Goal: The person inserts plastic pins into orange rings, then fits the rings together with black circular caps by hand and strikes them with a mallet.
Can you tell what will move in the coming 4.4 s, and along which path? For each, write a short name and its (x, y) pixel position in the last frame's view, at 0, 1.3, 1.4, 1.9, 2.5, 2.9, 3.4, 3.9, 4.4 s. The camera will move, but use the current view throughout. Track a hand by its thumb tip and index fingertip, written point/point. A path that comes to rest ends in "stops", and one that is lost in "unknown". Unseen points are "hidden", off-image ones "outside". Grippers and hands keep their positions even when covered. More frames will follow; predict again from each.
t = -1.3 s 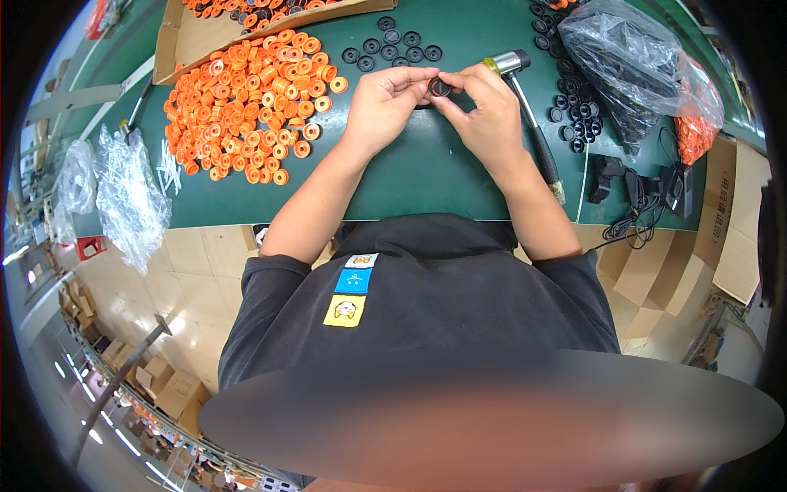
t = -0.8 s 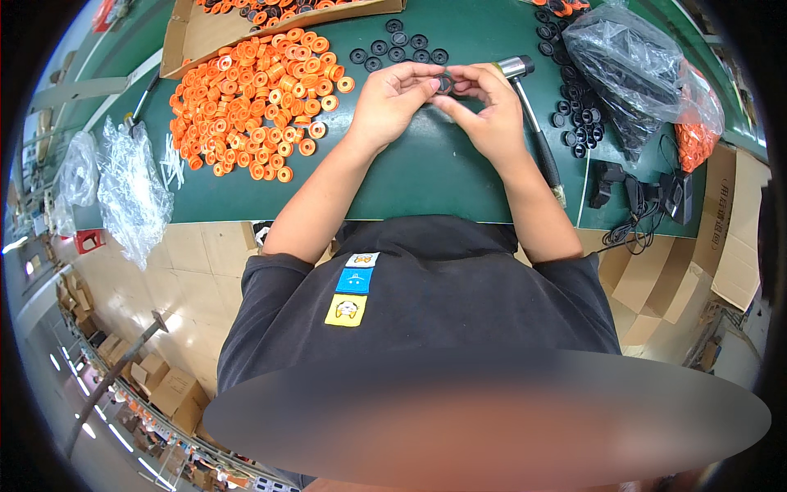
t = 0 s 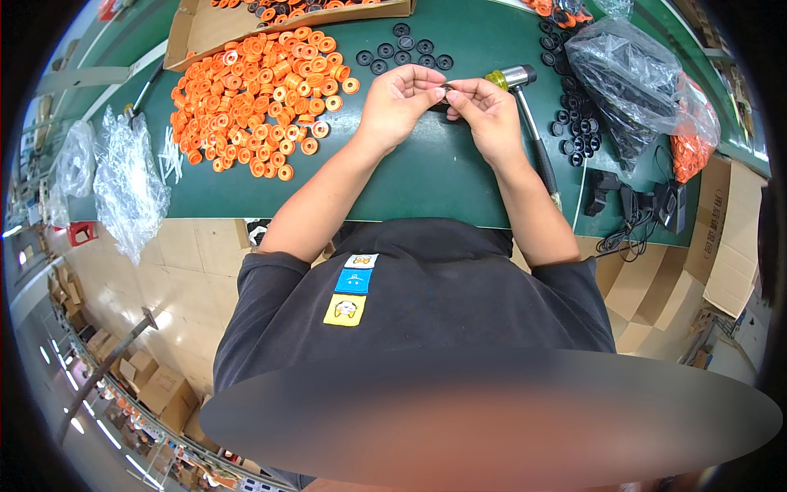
mallet with yellow and black head: (530, 124) (530, 124) (530, 124) (517, 136) (462, 155) (478, 140) (484, 140) (479, 150) (477, 145)
black and orange plastic wheel: (445, 89) (453, 100) (453, 104) (444, 115) stops
left hand: (442, 93)/(441, 78) (448, 100)/(446, 89) (448, 102)/(447, 93) (441, 92)/(443, 84) (431, 77)/(433, 69) (424, 73)/(425, 65) (425, 80)/(428, 69) (432, 120)/(442, 94) (432, 122)/(441, 95)
right hand: (448, 93)/(445, 87) (464, 95)/(464, 83) (469, 97)/(470, 83) (523, 141)/(524, 128) (504, 173)/(494, 133) (519, 166)/(511, 123) (515, 168)/(510, 128) (509, 176)/(503, 141) (507, 173)/(499, 136)

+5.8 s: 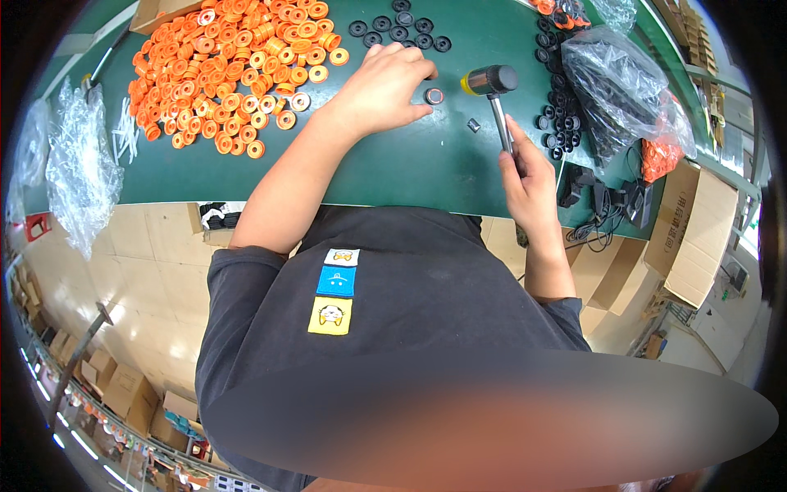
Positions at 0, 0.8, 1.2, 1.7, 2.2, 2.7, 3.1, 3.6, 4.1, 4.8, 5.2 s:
mallet with yellow and black head: (504, 132) (478, 130) (509, 131) (513, 122) stops
black and orange plastic wheel: (434, 96) (432, 96) (435, 95) (461, 98) (470, 105) (473, 106) (476, 107) (475, 113) (468, 117) (472, 116) (470, 108)
left hand: (423, 108)/(429, 77) (427, 106)/(429, 81) (428, 107)/(431, 87) (453, 112)/(456, 87) (451, 111)/(455, 93) (452, 108)/(456, 91) (452, 109)/(456, 91) (464, 129)/(473, 93) (461, 129)/(458, 104) (457, 121)/(460, 103) (466, 115)/(473, 95)
right hand: (503, 156)/(506, 121) (485, 155)/(482, 119) (502, 144)/(508, 113) (487, 123)/(489, 100) (463, 115)/(472, 99) (467, 117)/(473, 96) (467, 120)/(472, 97) (489, 111)/(488, 93) (490, 114)/(470, 104) (465, 128)/(482, 108) (466, 117)/(480, 100)

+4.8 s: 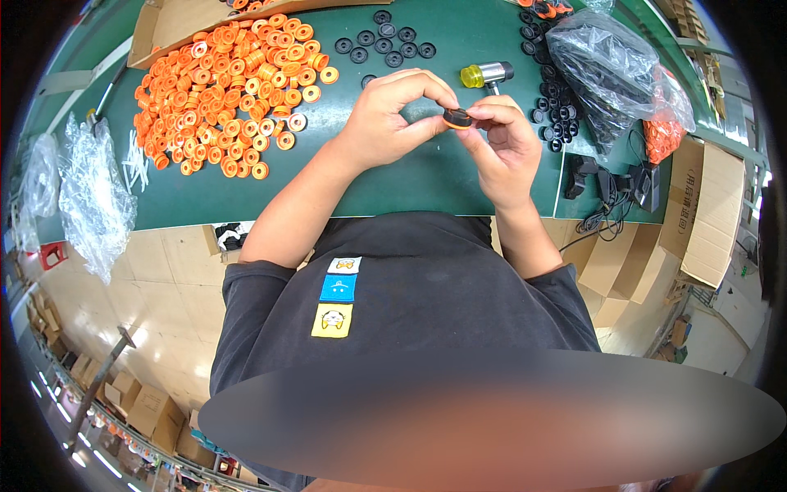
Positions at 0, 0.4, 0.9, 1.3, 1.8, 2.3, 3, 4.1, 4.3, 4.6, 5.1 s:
black and orange plastic wheel: (457, 118) (455, 110) (463, 99) (432, 56) hidden hidden hidden hidden hidden hidden hidden
black circular cap: (369, 82) (369, 82) (369, 82) (369, 82) (369, 82) (376, 79) (448, 85) (436, 86) stops
orange plastic ring: hidden hidden hidden hidden hidden (380, 23) (428, 83) (424, 90) stops
left hand: (447, 124)/(447, 107) (455, 117)/(459, 97) (457, 104)/(460, 94) (429, 54)/(430, 45) (310, 27)/(299, 19) (380, 29)/(384, 14) (424, 89)/(430, 71) (416, 95)/(431, 77) (414, 94)/(428, 76) (415, 93)/(427, 75) (417, 88)/(426, 80)
right hand: (455, 131)/(468, 109) (455, 119)/(467, 101) (462, 107)/(466, 97) (453, 117)/(464, 90) (465, 138)/(466, 118) (376, 100)/(363, 83) (439, 98)/(445, 73) (428, 103)/(436, 75) (427, 103)/(434, 75) (426, 104)/(434, 78) (426, 105)/(436, 81)

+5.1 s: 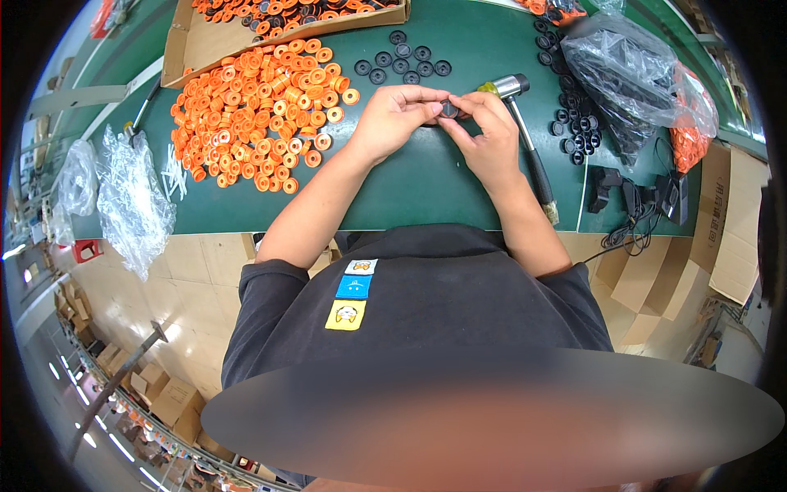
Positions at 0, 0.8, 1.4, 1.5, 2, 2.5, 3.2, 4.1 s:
right hand: (444, 122)/(452, 99) (448, 111)/(452, 93) (447, 110)/(443, 101) (446, 110)/(444, 101) (450, 105)/(446, 101) (461, 100)/(449, 96) (463, 100)/(452, 94) (452, 115)/(455, 90)

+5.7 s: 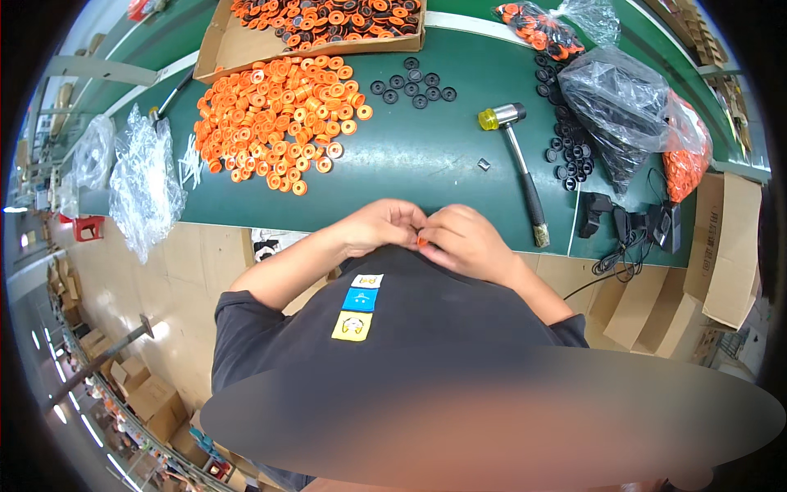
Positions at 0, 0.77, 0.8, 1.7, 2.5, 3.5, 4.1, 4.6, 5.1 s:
black circular cap: hidden hidden hidden hidden hidden (436, 179) (462, 122) (454, 124) (455, 124)
orange plastic ring: (423, 242) hidden hidden (417, 244) (426, 245) (443, 162) (450, 119) stops
left hand: (415, 242)/(428, 232) (422, 256)/(428, 239) (422, 256)/(428, 240) (407, 242)/(411, 233) (414, 244)/(416, 234) (436, 190)/(429, 165) (453, 131)/(454, 111) (441, 133)/(448, 113) (437, 127)/(443, 112)
right hand: (426, 250)/(428, 238) (422, 263)/(423, 246) (422, 262)/(423, 246) (421, 254)/(421, 238) (418, 255)/(420, 241) (439, 195)/(434, 175) (461, 133)/(463, 111) (452, 138)/(456, 111) (453, 137)/(460, 114)

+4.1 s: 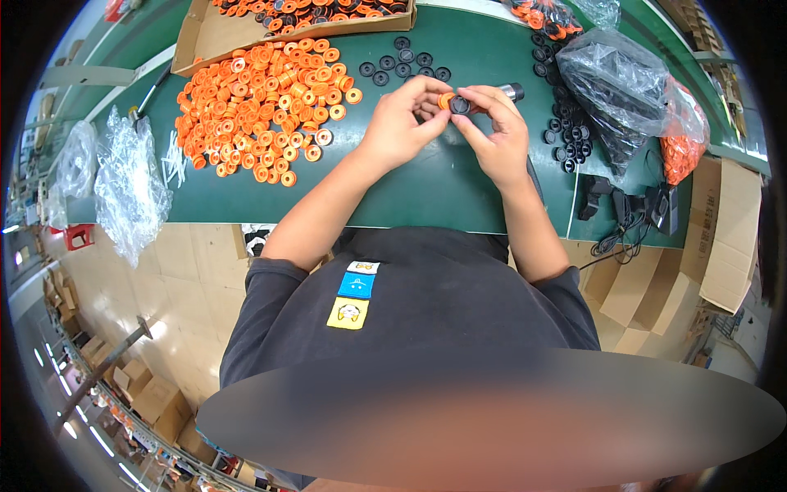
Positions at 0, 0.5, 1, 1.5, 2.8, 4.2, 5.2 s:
black circular cap: (460, 105) (451, 107) (452, 106) (448, 110) stops
orange plastic ring: (448, 101) (442, 106) (442, 105) (442, 111) (441, 115) (442, 120) (448, 115)
left hand: (450, 114)/(451, 93) (438, 115)/(444, 95) (433, 109)/(439, 94) (432, 112)/(441, 99) (431, 109)/(435, 103) (436, 115)/(437, 105) (436, 110)/(444, 103)
right hand: (459, 116)/(462, 92) (449, 120)/(454, 93) (451, 120)/(458, 96) (447, 124)/(451, 100) (445, 126)/(447, 104) (446, 118)/(443, 109) (454, 113)/(449, 106)

